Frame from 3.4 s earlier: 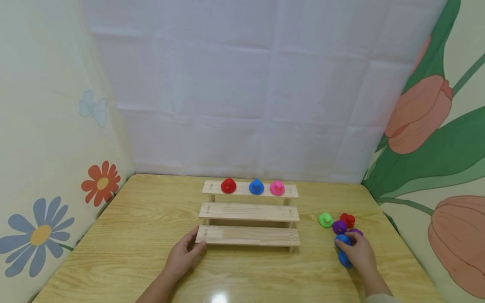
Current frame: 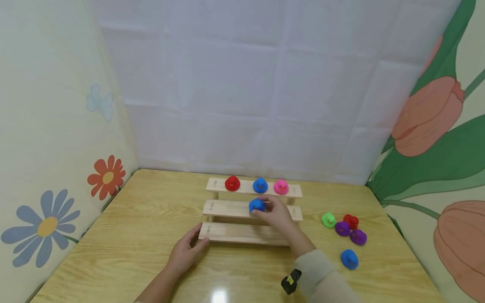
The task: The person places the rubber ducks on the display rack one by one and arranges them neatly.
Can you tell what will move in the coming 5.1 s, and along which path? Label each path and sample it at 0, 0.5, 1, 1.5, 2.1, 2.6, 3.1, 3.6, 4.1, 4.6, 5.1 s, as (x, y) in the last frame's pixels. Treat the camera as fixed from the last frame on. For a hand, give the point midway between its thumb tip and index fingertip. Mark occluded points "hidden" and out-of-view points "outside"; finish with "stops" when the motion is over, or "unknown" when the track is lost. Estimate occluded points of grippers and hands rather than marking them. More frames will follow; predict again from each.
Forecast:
blue rubber duck: (257, 206) (243, 206) (233, 205) (229, 206) stops
right hand: (239, 203) (225, 203) (215, 202) (210, 202) (210, 202) (217, 204) (233, 204) (254, 203) (276, 203) (294, 204) (315, 211)

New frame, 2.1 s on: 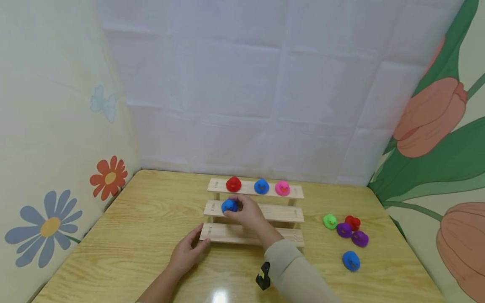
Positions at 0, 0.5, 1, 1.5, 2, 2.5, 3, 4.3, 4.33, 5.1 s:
right hand: (211, 203) (218, 205) (235, 205) (255, 204) (278, 204) (295, 205) (317, 212) (341, 229) stops

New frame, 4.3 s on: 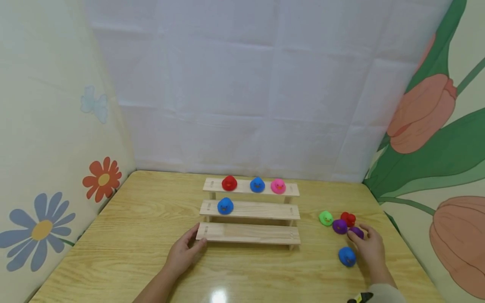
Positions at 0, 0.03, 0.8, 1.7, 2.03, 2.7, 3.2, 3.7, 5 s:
purple rubber duck: (355, 233) (355, 233) (357, 232) (357, 228) (353, 220) (333, 207) (310, 202) (289, 202) (255, 207)
right hand: (337, 226) (337, 226) (338, 225) (340, 221) (336, 214) (318, 203) (294, 199) (272, 199) (237, 204)

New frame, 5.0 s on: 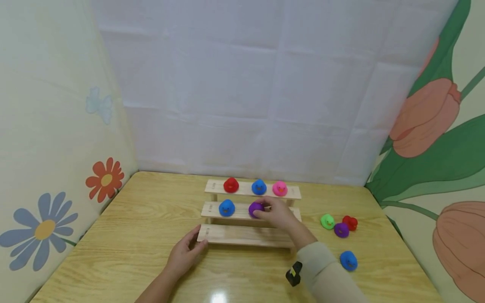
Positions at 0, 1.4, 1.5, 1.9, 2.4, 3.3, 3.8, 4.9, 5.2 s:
right hand: (238, 206) (246, 204) (249, 204) (261, 205) (277, 205) (304, 206) (309, 210) (310, 218) (310, 218)

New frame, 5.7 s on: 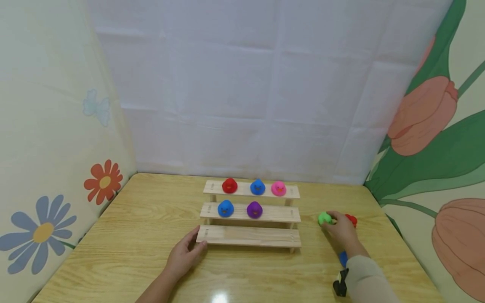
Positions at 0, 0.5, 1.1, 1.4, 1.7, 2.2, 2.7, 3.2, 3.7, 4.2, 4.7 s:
green rubber duck: (325, 218) (325, 211) (320, 207) (314, 206) (306, 207) (291, 209) (282, 210) stops
right hand: (308, 217) (307, 209) (302, 205) (297, 204) (290, 205) (275, 205) (265, 207) (262, 208) (260, 208) (261, 207) (265, 207)

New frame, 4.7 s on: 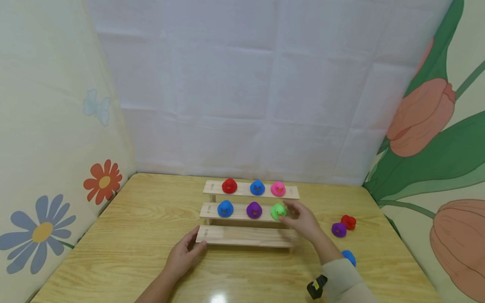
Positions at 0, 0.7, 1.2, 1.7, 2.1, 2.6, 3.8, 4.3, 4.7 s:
blue rubber duck: (349, 258) (349, 258) (349, 258) (349, 258) (349, 258) (349, 258) (346, 259) (345, 256) (336, 248)
right hand: (265, 207) (280, 213) (293, 219) (305, 226) (313, 233) (321, 240) (327, 255) (325, 252) (317, 245)

